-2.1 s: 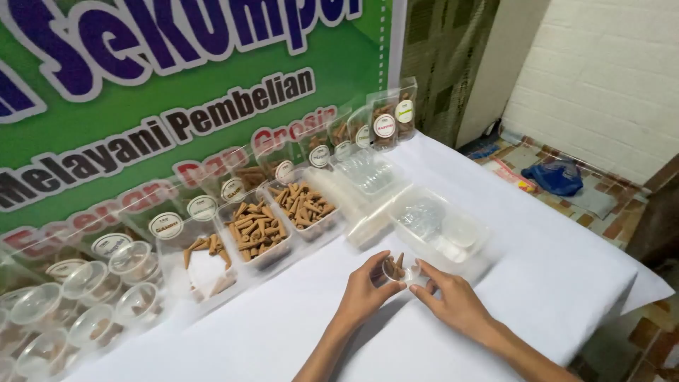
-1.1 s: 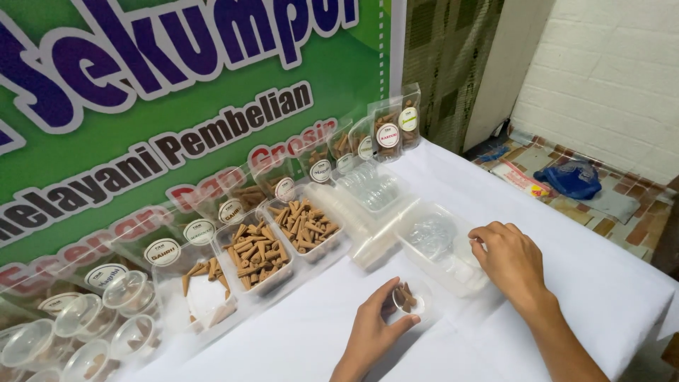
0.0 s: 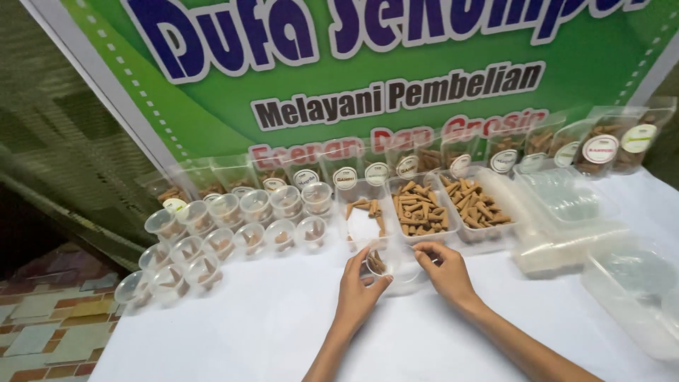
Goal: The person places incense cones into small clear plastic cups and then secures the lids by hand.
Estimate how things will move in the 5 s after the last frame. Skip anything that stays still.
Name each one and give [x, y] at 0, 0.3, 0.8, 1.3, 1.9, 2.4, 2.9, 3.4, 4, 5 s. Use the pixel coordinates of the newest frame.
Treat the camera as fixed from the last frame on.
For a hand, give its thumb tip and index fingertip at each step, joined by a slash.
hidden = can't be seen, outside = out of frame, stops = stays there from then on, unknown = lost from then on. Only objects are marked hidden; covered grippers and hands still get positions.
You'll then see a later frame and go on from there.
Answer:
round clear plastic lid: [401, 261] [398, 263] [393, 272] [391, 281] [387, 282] [395, 287] [386, 276] [391, 282] [390, 276] [396, 283]
left hand: [389, 277]/[369, 247] [387, 276]/[367, 245] [383, 274]/[384, 277] [382, 271]/[387, 272] [384, 273]/[389, 278] [392, 281]/[395, 285] [383, 271]/[389, 273] [389, 274]/[393, 279] [392, 275]/[393, 271] [393, 277]/[398, 280]
right hand: [417, 253]/[412, 250] [416, 257]/[413, 257] [407, 271]/[406, 272] [403, 267]/[394, 270] [401, 273]/[393, 272] [404, 271]/[394, 277] [401, 273]/[387, 270] [402, 272]/[391, 268] [405, 267]/[392, 270] [406, 268]/[395, 275]

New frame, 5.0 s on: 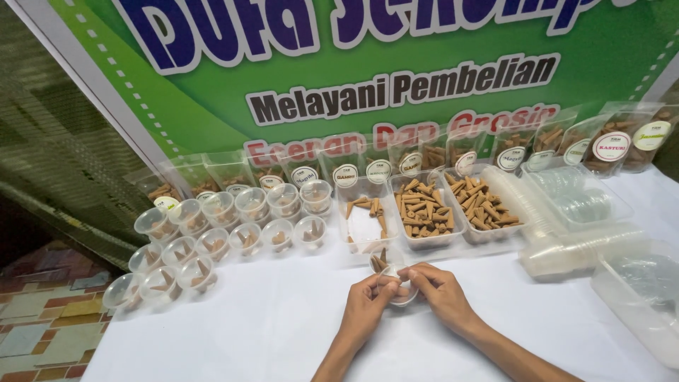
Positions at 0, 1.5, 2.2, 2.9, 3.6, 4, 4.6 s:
round clear plastic lid: [400, 288] [403, 279] [396, 281] [391, 277] [399, 284] [402, 276] [395, 279]
left hand: [398, 283]/[402, 285] [405, 292]/[404, 279] [386, 275]/[395, 277] [381, 271]/[392, 275] [389, 275]/[396, 284] [397, 281]/[398, 276] [382, 271]/[392, 275]

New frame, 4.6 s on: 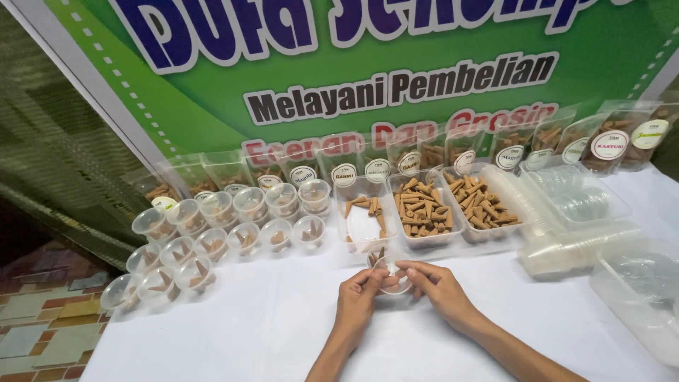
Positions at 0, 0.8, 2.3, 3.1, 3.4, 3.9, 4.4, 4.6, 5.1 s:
round clear plastic lid: [394, 278] [390, 277] [398, 282] [393, 275] [398, 280] [390, 273] [398, 280] [419, 262] [406, 256]
left hand: [381, 270]/[390, 274] [383, 272]/[391, 276] [389, 277]/[397, 281] [385, 273]/[394, 277] [388, 276]/[396, 281] [381, 273]/[389, 275] [388, 274]/[394, 279] [384, 278]/[377, 267] [385, 281]/[380, 274]
right hand: [408, 272]/[395, 264] [404, 277]/[391, 275] [410, 271]/[396, 267] [410, 272]/[395, 270] [412, 270]/[398, 275] [405, 276]/[391, 272] [411, 270]/[397, 271] [431, 254]/[419, 249] [422, 258]/[413, 245]

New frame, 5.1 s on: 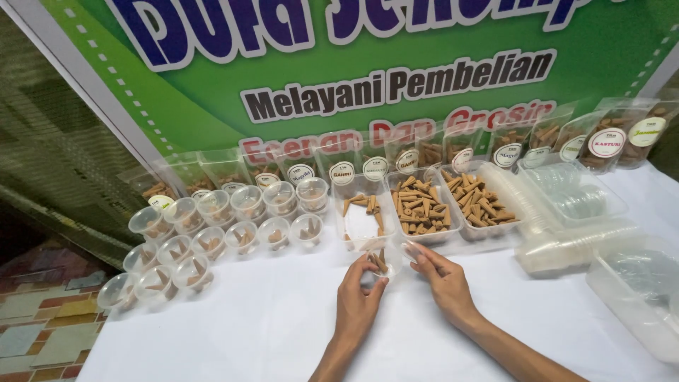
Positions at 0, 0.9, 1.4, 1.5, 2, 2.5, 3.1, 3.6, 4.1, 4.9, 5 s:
small clear plastic cup with incense cones: [378, 264] [380, 271] [379, 272] [380, 271] [380, 272] [382, 273] [384, 275] [383, 278] stops
round clear plastic lid: [404, 255] [386, 263] [383, 264] [384, 262] [382, 265] [383, 267] [385, 270] [384, 273] stops
left hand: [383, 280]/[379, 272] [388, 281]/[379, 266] [386, 280]/[384, 263] [385, 280]/[383, 263] [373, 274]/[373, 269] [375, 275]/[370, 254] [364, 268]/[370, 258] [374, 273]/[373, 256] [365, 269]/[371, 263] [363, 270]/[365, 262] [360, 268]/[371, 267]
right hand: [420, 257]/[412, 244] [399, 281]/[386, 264] [398, 283]/[384, 265] [398, 281]/[387, 258] [388, 279]/[389, 246] [388, 286]/[378, 260] [387, 291]/[386, 256] [390, 290]/[377, 268] [389, 291]/[379, 264] [387, 292]/[378, 269] [385, 298]/[380, 268]

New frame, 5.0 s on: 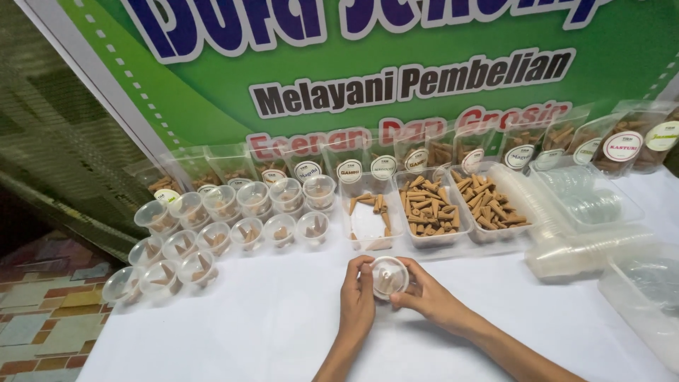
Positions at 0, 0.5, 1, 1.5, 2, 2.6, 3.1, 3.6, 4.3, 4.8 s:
left hand: [365, 265]/[375, 265] [375, 271]/[380, 259] [377, 272]/[378, 259] [366, 268]/[377, 254] [372, 272]/[379, 257] [384, 275]/[377, 257] [367, 267]/[367, 251] [378, 273]/[376, 254] [362, 266]/[370, 263] [376, 275]/[377, 258]
right hand: [389, 297]/[384, 266] [396, 291]/[381, 274] [395, 289]/[381, 260] [400, 283]/[379, 269] [393, 294]/[379, 271] [391, 293]/[384, 260] [397, 285]/[387, 261] [399, 281]/[382, 267] [397, 286]/[392, 261] [398, 278]/[381, 269]

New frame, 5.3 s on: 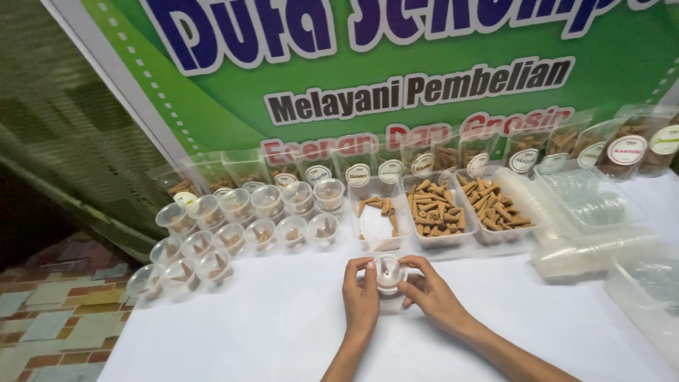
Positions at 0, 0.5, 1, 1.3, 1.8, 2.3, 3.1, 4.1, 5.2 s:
small clear plastic cup with incense cones: [387, 276] [291, 275] [254, 266] [249, 262] stops
round clear plastic lid: [387, 270] [290, 270] [251, 261] [247, 257] stops
empty small clear plastic cup: hidden hidden hidden hidden hidden hidden [577, 269] [564, 268] [401, 269]
left hand: [369, 265]/[373, 262] [292, 286]/[273, 264] [252, 277]/[245, 271] [248, 280]/[241, 270] [248, 280]/[237, 269] [312, 288]/[312, 293] [585, 268]/[574, 270] [571, 268]/[564, 242] [406, 284]/[389, 248]
right hand: [399, 284]/[399, 265] [300, 289]/[300, 272] [267, 283]/[263, 265] [266, 285]/[257, 262] [264, 287]/[255, 261] [320, 295]/[315, 297] [573, 285]/[570, 276] [565, 289]/[574, 251] [424, 260]/[414, 254]

